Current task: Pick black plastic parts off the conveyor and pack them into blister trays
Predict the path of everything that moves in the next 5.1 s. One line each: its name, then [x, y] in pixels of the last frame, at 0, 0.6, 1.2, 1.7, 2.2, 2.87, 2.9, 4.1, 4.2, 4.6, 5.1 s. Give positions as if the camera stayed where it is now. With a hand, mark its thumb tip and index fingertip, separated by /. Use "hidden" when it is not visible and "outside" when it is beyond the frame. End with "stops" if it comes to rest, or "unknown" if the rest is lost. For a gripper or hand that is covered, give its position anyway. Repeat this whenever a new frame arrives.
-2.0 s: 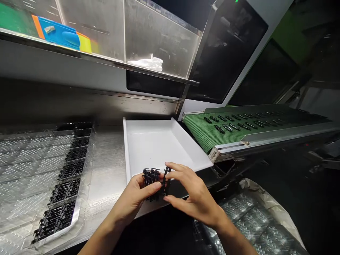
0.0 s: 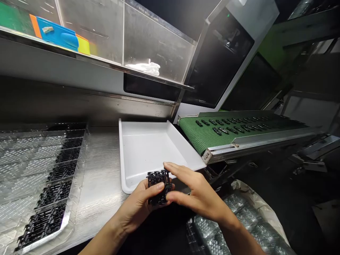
stack of black plastic parts: [158, 188] [156, 187] [157, 178] [159, 177] [146, 172] [142, 175] [142, 177] [106, 200] [79, 218] outside outside
left hand: [167, 184]/[169, 183] [164, 184]/[167, 178] [169, 184]/[169, 183] [168, 184]/[167, 187] [157, 172]/[156, 166] [151, 171]/[154, 167] [151, 174]/[154, 169] [125, 204]/[125, 185] [106, 218]/[106, 195] outside outside
right hand: [165, 197]/[161, 166] [161, 211]/[166, 162] [161, 178]/[160, 171] [150, 186]/[149, 174] [194, 120]/[196, 119] [156, 180]/[152, 171] [153, 185]/[152, 173] [123, 196]/[126, 186] [95, 211]/[95, 201] outside outside

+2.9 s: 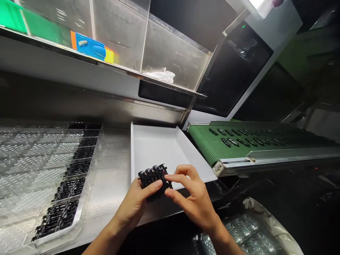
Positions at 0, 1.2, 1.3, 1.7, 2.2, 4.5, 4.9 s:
stack of black plastic parts: [155, 182] [122, 202] [97, 216] [12, 228] outside hidden hidden
black plastic part: hidden hidden hidden hidden hidden [213, 125] [198, 138]
left hand: [164, 180]/[166, 175] [140, 209]/[140, 189] [122, 220]/[122, 197] outside/[26, 199] outside unknown
right hand: [166, 192]/[165, 179] [138, 200]/[139, 190] [113, 212]/[111, 201] [22, 219]/[29, 212] outside/[1, 235] [214, 116]/[213, 118] [203, 141]/[199, 137]

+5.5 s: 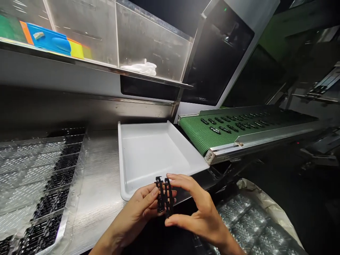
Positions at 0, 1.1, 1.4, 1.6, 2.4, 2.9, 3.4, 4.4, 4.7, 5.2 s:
stack of black plastic parts: [160, 196] [160, 182] [159, 179] [155, 179] [162, 200] [160, 182] [150, 170] [160, 194] [162, 189] [157, 181]
black plastic part: [215, 130] [215, 130] [213, 127] [191, 150] hidden hidden hidden hidden hidden hidden
black plastic part: [205, 121] [205, 121] [205, 121] [205, 121] [205, 121] [205, 121] [187, 119] hidden hidden hidden
black plastic part: hidden hidden hidden hidden [220, 128] [220, 128] [220, 128] [220, 128] [211, 129] [186, 172]
right hand: [166, 222]/[169, 182] [191, 145]/[188, 140] [211, 125]/[212, 125] [199, 145]/[195, 148] [162, 228]/[160, 174] [191, 125]/[188, 127] [188, 120]/[190, 114] [161, 230]/[162, 178] [207, 130]/[205, 128] [189, 164]/[185, 168]

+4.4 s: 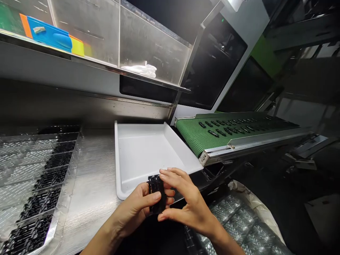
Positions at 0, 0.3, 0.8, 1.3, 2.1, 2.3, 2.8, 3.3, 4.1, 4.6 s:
stack of black plastic parts: [157, 193] [159, 189] [154, 181] [158, 197] [147, 187] [139, 177] [132, 193] [123, 213] [140, 207] [143, 205]
black plastic part: [213, 133] [205, 133] [181, 173] [167, 193] hidden hidden hidden hidden hidden hidden
black plastic part: [202, 125] [202, 125] [202, 125] [202, 125] [195, 124] hidden hidden hidden hidden hidden
left hand: [162, 195]/[166, 189] [164, 189]/[167, 184] [161, 179]/[165, 178] [166, 198]/[171, 194] [155, 181]/[160, 178] [149, 187]/[154, 180] unknown
right hand: [157, 228]/[159, 178] [201, 133]/[200, 131] [185, 165]/[180, 169] [162, 221]/[163, 176] [192, 121]/[192, 120] unknown

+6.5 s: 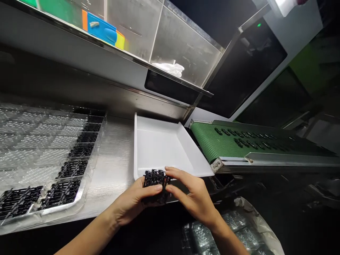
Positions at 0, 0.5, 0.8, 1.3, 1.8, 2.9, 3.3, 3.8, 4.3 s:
stack of black plastic parts: [156, 186] [157, 190] [153, 191] [142, 190] [61, 212] [22, 179] [17, 179] [29, 175] [33, 173]
left hand: [163, 186]/[167, 179] [165, 189]/[169, 185] [161, 189]/[166, 184] [150, 191]/[155, 182] [81, 214]/[84, 193] outside outside/[2, 177] [19, 183]/[30, 167] [20, 180]/[35, 174]
right hand: [168, 188]/[164, 172] [162, 211]/[170, 166] [160, 212]/[171, 167] [153, 205]/[151, 169] [83, 205]/[93, 187] [19, 186]/[25, 177] [20, 184]/[27, 174] [28, 182]/[23, 169] [46, 163]/[45, 161]

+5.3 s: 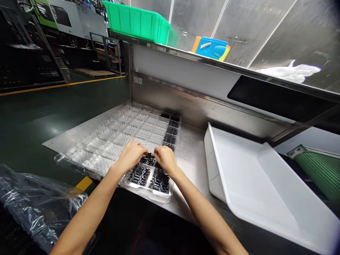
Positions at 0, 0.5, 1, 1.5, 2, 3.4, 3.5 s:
stack of black plastic parts: [149, 159] [149, 158] [151, 159] [150, 158] [147, 155] [145, 153] [159, 152]
left hand: [144, 153]/[146, 158] [144, 152]/[145, 157] [146, 151]/[147, 156] [144, 151]/[147, 157] [139, 155]/[139, 155] [135, 160]/[134, 159] [139, 163]/[138, 161]
right hand: [153, 154]/[154, 156] [153, 153]/[154, 156] [153, 155]/[153, 152] [154, 159]/[152, 161] [149, 158]/[152, 148] [147, 160]/[152, 156] [160, 163]/[164, 157]

